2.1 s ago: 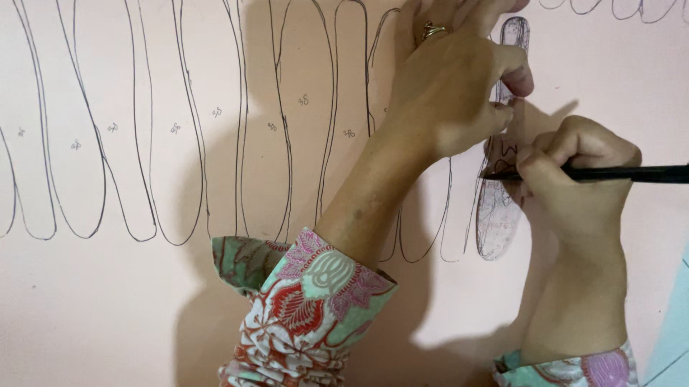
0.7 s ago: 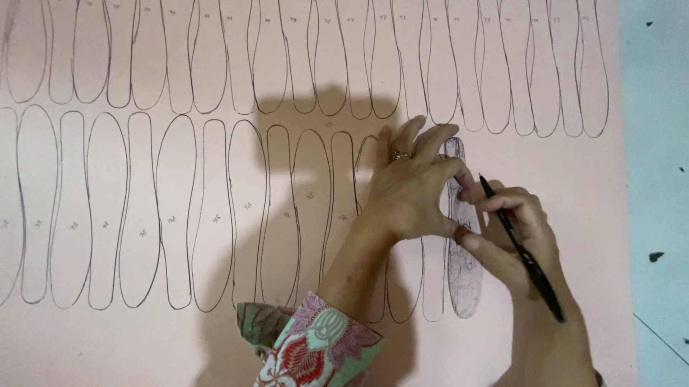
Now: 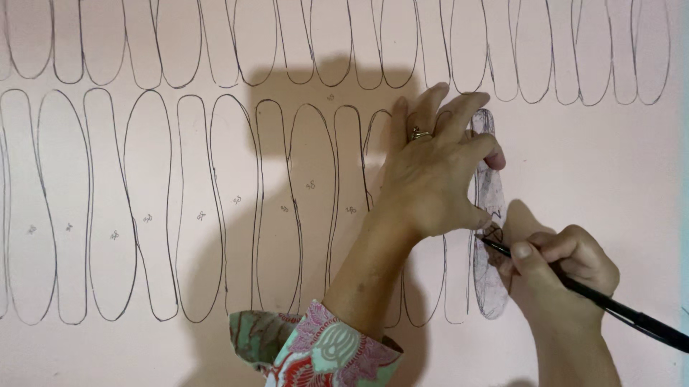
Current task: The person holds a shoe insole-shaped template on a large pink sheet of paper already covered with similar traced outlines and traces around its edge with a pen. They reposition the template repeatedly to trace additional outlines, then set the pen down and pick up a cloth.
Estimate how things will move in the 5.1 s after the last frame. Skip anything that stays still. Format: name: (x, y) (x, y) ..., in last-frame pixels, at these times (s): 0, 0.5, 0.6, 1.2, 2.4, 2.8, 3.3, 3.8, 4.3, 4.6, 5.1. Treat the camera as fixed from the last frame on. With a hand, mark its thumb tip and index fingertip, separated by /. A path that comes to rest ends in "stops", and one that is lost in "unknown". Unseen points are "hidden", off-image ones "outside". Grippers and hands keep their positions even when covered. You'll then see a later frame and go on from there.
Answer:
insole-shaped template marked 38: (489, 213) (489, 212) (489, 212) (492, 211) (495, 212) (495, 212) (496, 212) (495, 213) (493, 212) (494, 214) (502, 221)
black pen: (587, 292) (583, 305) (583, 304) (588, 308) (592, 321) (594, 324) (601, 328) (606, 326) (612, 322) (615, 311) (547, 276)
left hand: (479, 229)/(489, 170) (480, 223)/(487, 171) (480, 223)/(489, 171) (483, 220)/(496, 175) (476, 221)/(495, 177) (476, 220)/(492, 179) (476, 221)/(492, 179) (476, 222)/(490, 182) (477, 222)/(492, 181) (473, 227)/(491, 180) (471, 123)/(457, 102)
right hand: (518, 241)/(540, 259) (516, 250)/(529, 265) (513, 252)/(532, 270) (515, 272)/(545, 295) (517, 292)/(556, 317) (516, 299)/(559, 321) (517, 309)/(558, 324) (522, 308)/(567, 326) (535, 304)/(578, 318) (545, 287)/(583, 309) (477, 247)/(505, 219)

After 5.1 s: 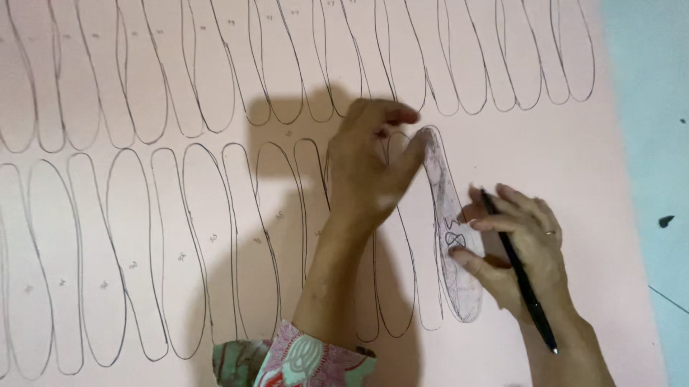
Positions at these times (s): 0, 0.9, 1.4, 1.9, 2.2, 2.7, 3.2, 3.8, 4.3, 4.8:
insole-shaped template marked 38: (453, 226) (543, 180) (516, 186) (497, 193) (497, 193) (497, 193) (497, 193) (497, 193) (500, 183) (526, 203)
black pen: (520, 271) (571, 227) (577, 236) (538, 112) (547, 119) (545, 120) (547, 120) (546, 120) (599, 136) (569, 212)
left hand: (422, 139)/(406, 121) (310, 91)/(315, 87) (371, 113)/(342, 74) (391, 110)/(358, 69) (385, 111)/(355, 69) (383, 111)/(352, 70) (383, 112)/(352, 70) (382, 111)/(353, 70) (382, 114)/(353, 74) (377, 115)/(351, 78)
right hand: (454, 251)/(474, 221) (541, 185)/(557, 182) (548, 191)/(562, 167) (464, 100)/(484, 112) (469, 118)/(494, 133) (465, 115)/(489, 133) (466, 120)/(490, 136) (468, 119)/(489, 137) (557, 78)/(546, 91) (529, 188)/(553, 176)

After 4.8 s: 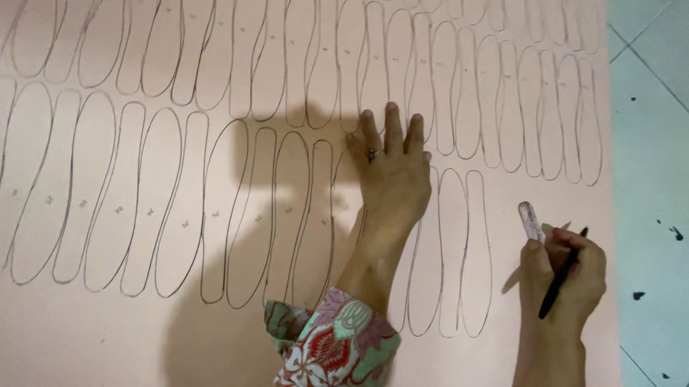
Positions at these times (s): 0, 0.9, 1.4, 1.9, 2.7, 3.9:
insole-shaped template marked 38: (539, 253) (572, 272) (523, 229) (502, 245) (507, 241) (507, 249)
black pen: (563, 273) (623, 300) (587, 303) (544, 273) (523, 271) (523, 270)
right hand: (534, 246)/(555, 241) (587, 247)/(604, 253) (536, 259)/(560, 278) (503, 247)/(524, 237) (498, 244)/(499, 233) (491, 243)/(505, 238)

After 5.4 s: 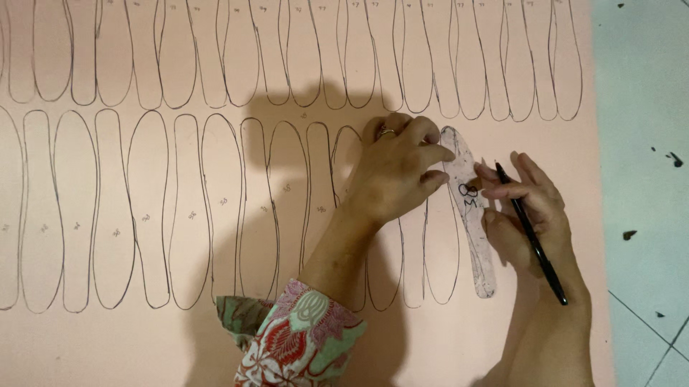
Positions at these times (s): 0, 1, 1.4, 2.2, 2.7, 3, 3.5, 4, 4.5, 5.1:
black pen: (531, 233) (500, 225) (505, 225) (510, 224) (509, 224) (510, 223) (509, 224) (510, 224) (509, 224) (527, 221)
left hand: (442, 177)/(447, 162) (378, 84)/(359, 122) (365, 83)/(354, 139) (310, 89)/(339, 100) (309, 88)/(337, 99) (313, 88)/(341, 99) (313, 87)/(342, 100) (313, 89)/(341, 99) (430, 132)/(429, 129) (403, 111)/(412, 105)
right hand: (492, 216)/(490, 193) (453, 213)/(464, 189) (459, 211)/(467, 187) (468, 200)/(468, 187) (466, 199)/(469, 186) (467, 201)/(470, 188) (467, 202)/(470, 188) (466, 202)/(470, 188) (464, 201)/(469, 187) (482, 199)/(494, 177)

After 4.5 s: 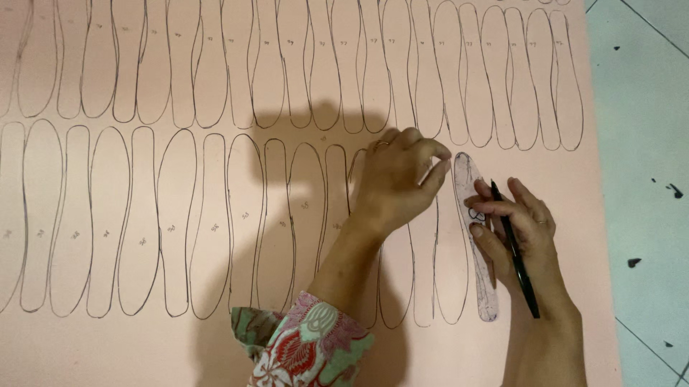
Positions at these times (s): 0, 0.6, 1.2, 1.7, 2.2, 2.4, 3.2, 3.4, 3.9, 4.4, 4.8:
insole-shaped template marked 38: (478, 233) (477, 233) (483, 225) (490, 217) (485, 219) (486, 214) (486, 214) (490, 226) (479, 234) stops
black pen: (515, 249) (532, 247) (504, 243) (488, 250) (506, 240) (507, 240) (503, 247) (538, 255) (518, 246) stops
left hand: (440, 159)/(438, 156) (414, 138)/(423, 134) (413, 141)/(424, 136) (414, 139)/(424, 134) (412, 138)/(422, 133) (412, 138)/(421, 134) (412, 143)/(422, 136) (424, 148)/(432, 141) (451, 206)/(458, 178) (458, 211)/(463, 177) (466, 219)/(464, 177)
right hand: (471, 226)/(476, 211) (488, 224)/(500, 203) (469, 222)/(493, 212) (472, 226)/(478, 213) (470, 217)/(495, 204) (473, 218)/(495, 210) (506, 218)/(502, 218) (503, 210)/(516, 211) (485, 212)/(487, 205) (478, 227)/(484, 208) (476, 233)/(483, 210)

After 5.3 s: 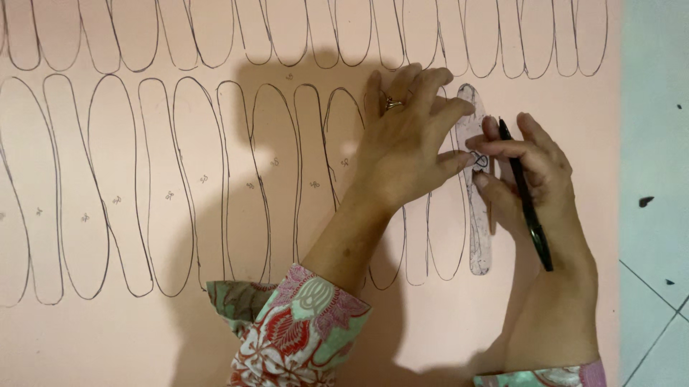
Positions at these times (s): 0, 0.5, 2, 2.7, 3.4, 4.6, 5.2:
black pen: (525, 195) (533, 196) (519, 188) (524, 190) (508, 177) (512, 172) (514, 174)
left hand: (466, 163)/(464, 112) (465, 165)/(464, 114) (479, 163)/(465, 130) (473, 186)/(471, 125) (448, 136)/(447, 124) (450, 139)/(447, 134) (456, 150)/(464, 139)
right hand: (477, 179)/(481, 153) (478, 186)/(482, 161) (475, 162)/(486, 145) (494, 169)/(482, 148) (473, 151)/(471, 131) (474, 152)/(474, 129) (475, 154)/(478, 128)

